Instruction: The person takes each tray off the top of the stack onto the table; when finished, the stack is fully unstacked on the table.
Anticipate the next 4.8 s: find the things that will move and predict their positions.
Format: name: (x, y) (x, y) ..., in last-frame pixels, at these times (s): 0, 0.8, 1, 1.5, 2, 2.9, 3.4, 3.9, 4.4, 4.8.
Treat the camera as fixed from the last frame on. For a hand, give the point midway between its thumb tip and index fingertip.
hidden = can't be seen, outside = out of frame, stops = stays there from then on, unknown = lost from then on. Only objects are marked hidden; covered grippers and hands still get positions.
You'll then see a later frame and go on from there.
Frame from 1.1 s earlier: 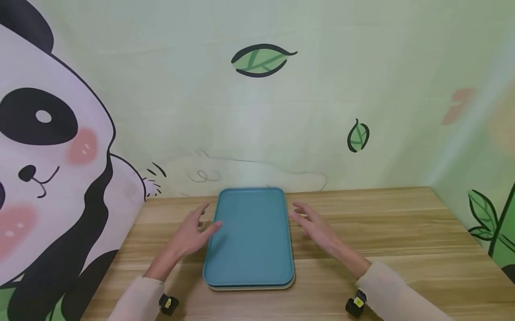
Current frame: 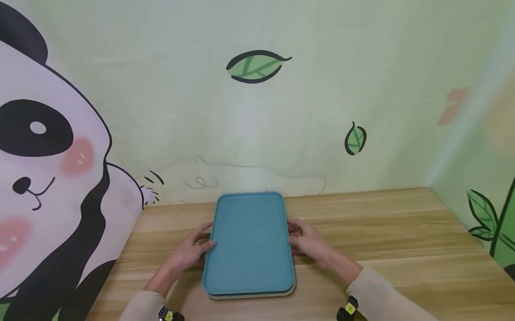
teal plastic tray: (249, 243) (249, 242) (249, 242) (250, 243) (249, 242) (245, 241) (244, 240) (237, 241) (210, 239) (184, 240)
left hand: (215, 227) (215, 230) (214, 232) (215, 231) (213, 233) (211, 231) (209, 230) (203, 231) (177, 231) (153, 232)

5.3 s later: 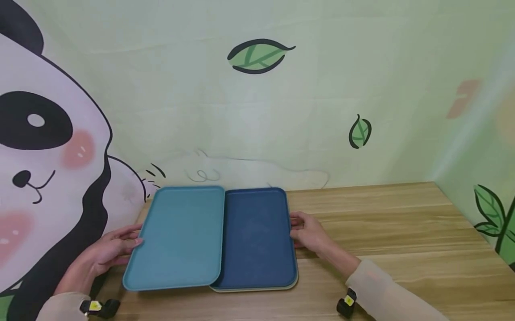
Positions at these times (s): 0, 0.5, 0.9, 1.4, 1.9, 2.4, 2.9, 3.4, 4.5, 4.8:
left hand: (149, 227) (146, 225) (149, 228) (157, 235) (156, 237) (154, 235) (196, 219) (222, 218) (222, 223) (222, 223)

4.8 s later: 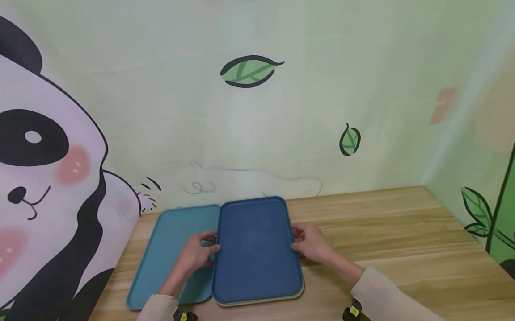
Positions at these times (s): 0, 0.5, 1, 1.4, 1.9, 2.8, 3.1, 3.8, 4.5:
dark blue plastic tray: (257, 249) (257, 246) (257, 245) (256, 245) (260, 241) (340, 231) (349, 234) (338, 240) (337, 241)
right hand: (286, 231) (285, 225) (284, 224) (284, 223) (289, 217) (358, 212) (365, 215) (356, 219) (347, 215)

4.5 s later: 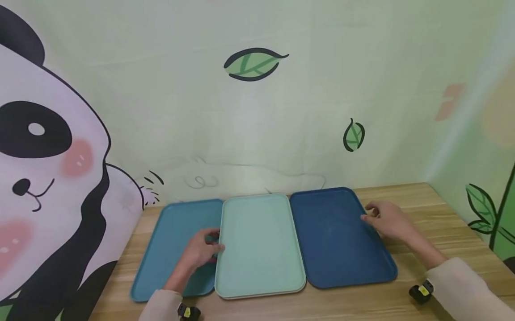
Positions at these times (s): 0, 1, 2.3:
right hand: (350, 210) (288, 232) (287, 225)

